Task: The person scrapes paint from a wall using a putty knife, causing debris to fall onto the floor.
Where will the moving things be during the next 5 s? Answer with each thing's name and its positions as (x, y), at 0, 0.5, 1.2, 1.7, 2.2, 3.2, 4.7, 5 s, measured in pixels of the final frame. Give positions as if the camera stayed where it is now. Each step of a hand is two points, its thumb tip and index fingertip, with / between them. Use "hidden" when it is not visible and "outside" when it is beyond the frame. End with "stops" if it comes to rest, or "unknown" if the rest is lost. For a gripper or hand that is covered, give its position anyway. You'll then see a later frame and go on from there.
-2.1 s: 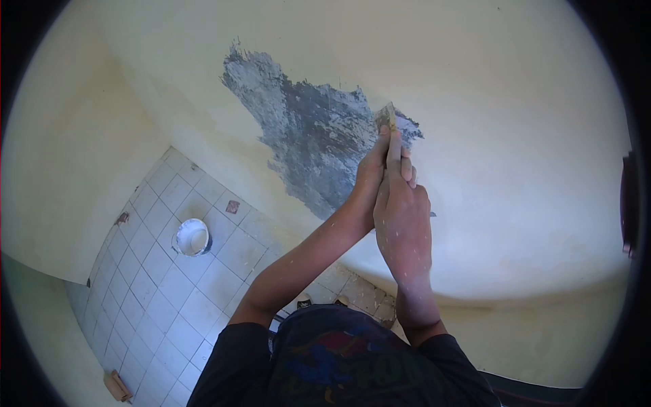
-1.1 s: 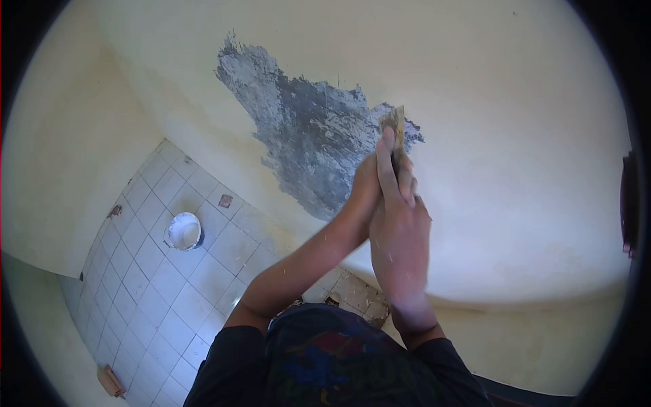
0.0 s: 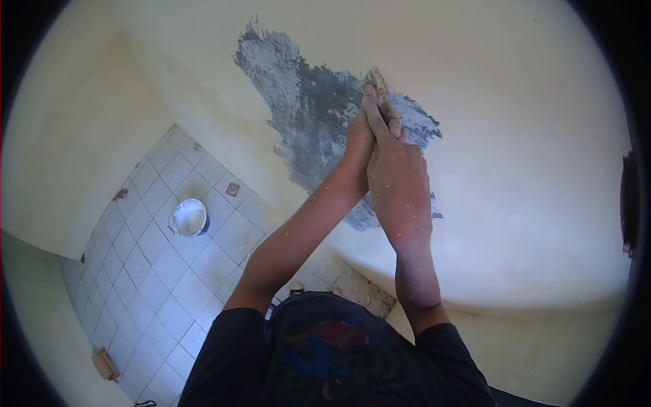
metal putty knife: (378, 89) (381, 92) (351, 86) (325, 89) (322, 83) (305, 69) (386, 241) (422, 210)
left hand: (373, 96)/(393, 128) (372, 100)/(392, 127) (345, 95)/(367, 116) (331, 99)/(350, 122) (315, 82)/(335, 100) (310, 83)/(326, 93) (384, 238)/(384, 257) (420, 208)/(418, 231)
right hand: (388, 163)/(385, 120) (387, 151)/(385, 109) (362, 135)/(361, 106) (340, 173)/(337, 130) (322, 127)/(319, 93) (301, 95)/(307, 88) (373, 258)/(390, 249) (405, 231)/(425, 218)

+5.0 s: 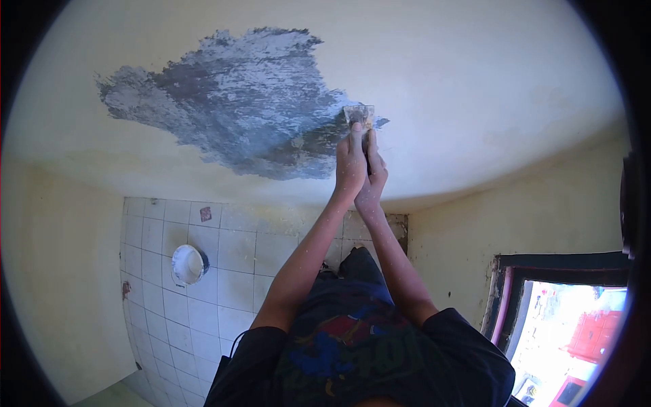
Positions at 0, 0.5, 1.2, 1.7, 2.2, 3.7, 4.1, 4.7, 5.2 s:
metal putty knife: (362, 126) (364, 146) (365, 141) (369, 151) (371, 155) (385, 139) (388, 126) (398, 130) (392, 132)
left hand: (356, 126)/(371, 149) (357, 146)/(370, 166) (362, 141)/(380, 160) (367, 151)/(383, 169) (367, 152)/(380, 168) (376, 137)/(394, 155) (381, 125)/(397, 144) (387, 127)/(406, 146) (384, 132)/(403, 152)
right hand: (359, 157)/(370, 132) (362, 176)/(372, 152) (373, 173)/(377, 146) (376, 182)/(376, 156) (380, 181)/(382, 157) (397, 171)/(397, 143) (396, 159)/(403, 130) (406, 166)/(411, 138) (403, 171)/(404, 138)

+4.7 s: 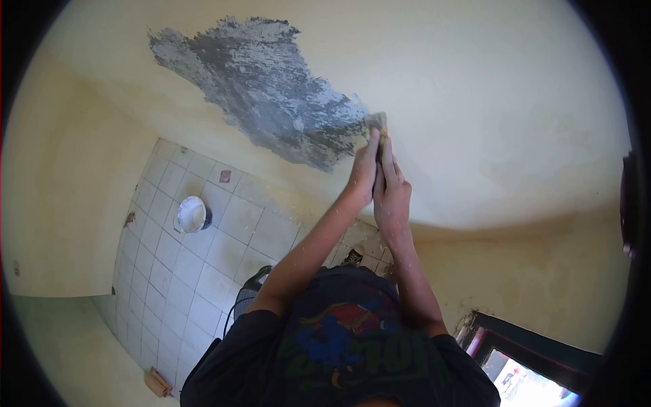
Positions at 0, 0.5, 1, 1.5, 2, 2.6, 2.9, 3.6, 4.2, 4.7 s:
metal putty knife: (379, 130) (373, 131) (368, 115) (357, 109) (372, 128) (356, 98) (368, 116) (371, 117) (369, 111) (368, 123)
left hand: (368, 124)/(386, 150) (363, 128)/(382, 154) (361, 112)/(380, 136) (349, 108)/(372, 127) (362, 123)/(390, 141) (352, 101)/(380, 133) (360, 115)/(384, 149) (366, 111)/(389, 144) (366, 111)/(391, 142) (360, 114)/(389, 146)
right hand: (379, 168)/(388, 140) (375, 173)/(382, 139) (372, 159)/(379, 123) (364, 161)/(368, 119) (379, 162)/(388, 133) (362, 137)/(370, 111) (368, 156)/(376, 134) (375, 151)/(384, 131) (376, 151)/(384, 129) (372, 152)/(377, 128)

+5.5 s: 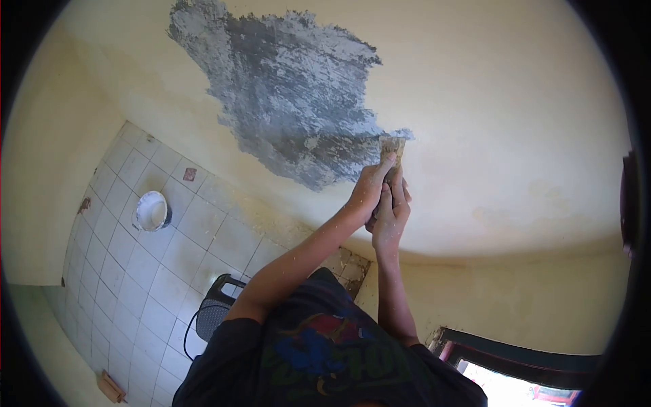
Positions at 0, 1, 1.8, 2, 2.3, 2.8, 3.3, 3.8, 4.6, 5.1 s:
metal putty knife: (393, 156) (382, 148) (384, 148) (389, 153) (389, 155) (386, 158) (384, 75) (376, 127) (398, 145) (401, 119)
left hand: (392, 152)/(400, 186) (382, 149)/(386, 173) (388, 146)/(391, 175) (389, 150)/(392, 178) (390, 153)/(393, 179) (386, 155)/(389, 184) (381, 74)/(400, 105) (377, 124)/(385, 155) (399, 142)/(406, 175) (401, 121)/(415, 156)
right hand: (386, 186)/(395, 168) (378, 178)/(388, 158) (380, 177)/(390, 158) (381, 183)/(392, 162) (382, 186)/(393, 164) (378, 190)/(388, 168) (390, 123)/(395, 94) (372, 161)/(380, 140) (396, 177)/(402, 156) (401, 162)/(405, 137)

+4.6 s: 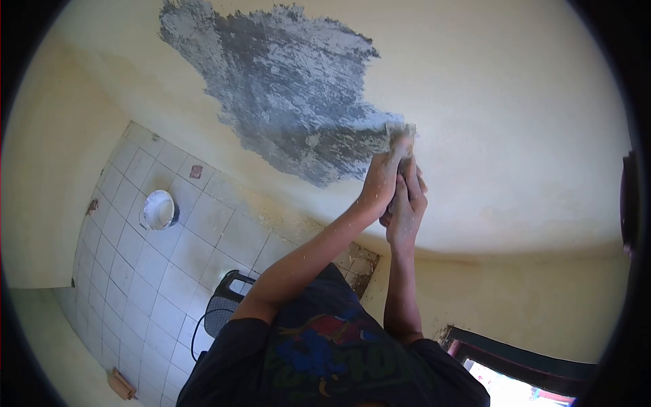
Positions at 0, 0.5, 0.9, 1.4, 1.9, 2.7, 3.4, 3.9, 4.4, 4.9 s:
metal putty knife: (402, 142) (403, 116) (393, 118) (389, 136) (384, 69) (371, 119) (365, 122) (367, 113) (384, 105) (386, 117)
left hand: (402, 140)/(411, 175) (403, 119)/(420, 156) (392, 118)/(407, 159) (393, 133)/(394, 168) (386, 66)/(403, 117) (374, 117)/(375, 155) (366, 121)/(367, 153) (370, 114)/(368, 148) (388, 106)/(389, 141) (390, 113)/(394, 152)
right hand: (400, 177)/(406, 155) (404, 162)/(409, 135) (391, 165)/(399, 140) (381, 168)/(393, 144) (383, 122)/(390, 94) (358, 157)/(373, 134) (357, 159)/(366, 134) (351, 152)/(363, 131) (374, 146)/(383, 121) (379, 156)/(391, 133)

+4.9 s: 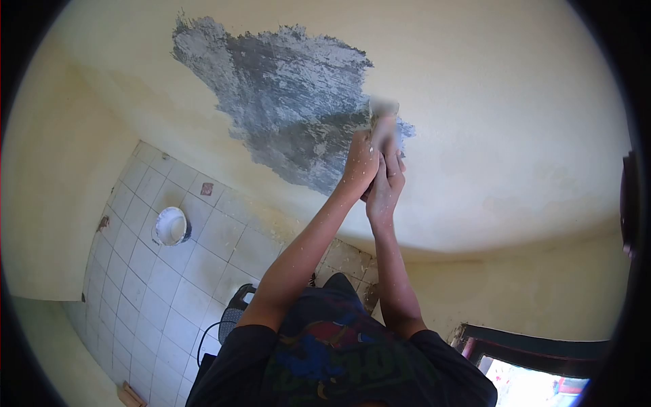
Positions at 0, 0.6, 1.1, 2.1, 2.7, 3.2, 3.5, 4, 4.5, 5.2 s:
metal putty knife: (384, 119) (393, 132) (380, 134) (375, 74) (373, 73) (385, 97) (389, 145) (408, 143) (428, 155) (416, 126)
left hand: (386, 115)/(394, 150) (395, 127)/(404, 159) (382, 121)/(390, 152) (380, 72)/(384, 110) (381, 73)/(380, 110) (389, 93)/(390, 130) (390, 142)/(392, 175) (410, 139)/(421, 174) (427, 152)/(443, 186) (409, 120)/(438, 148)
right hand: (380, 155)/(389, 134) (391, 168)/(398, 146) (377, 159)/(383, 135) (370, 117)/(381, 91) (368, 114)/(372, 91) (373, 133)/(381, 109) (381, 173)/(390, 150) (408, 183)/(412, 161) (432, 191)/(438, 164) (425, 181)/(414, 181)

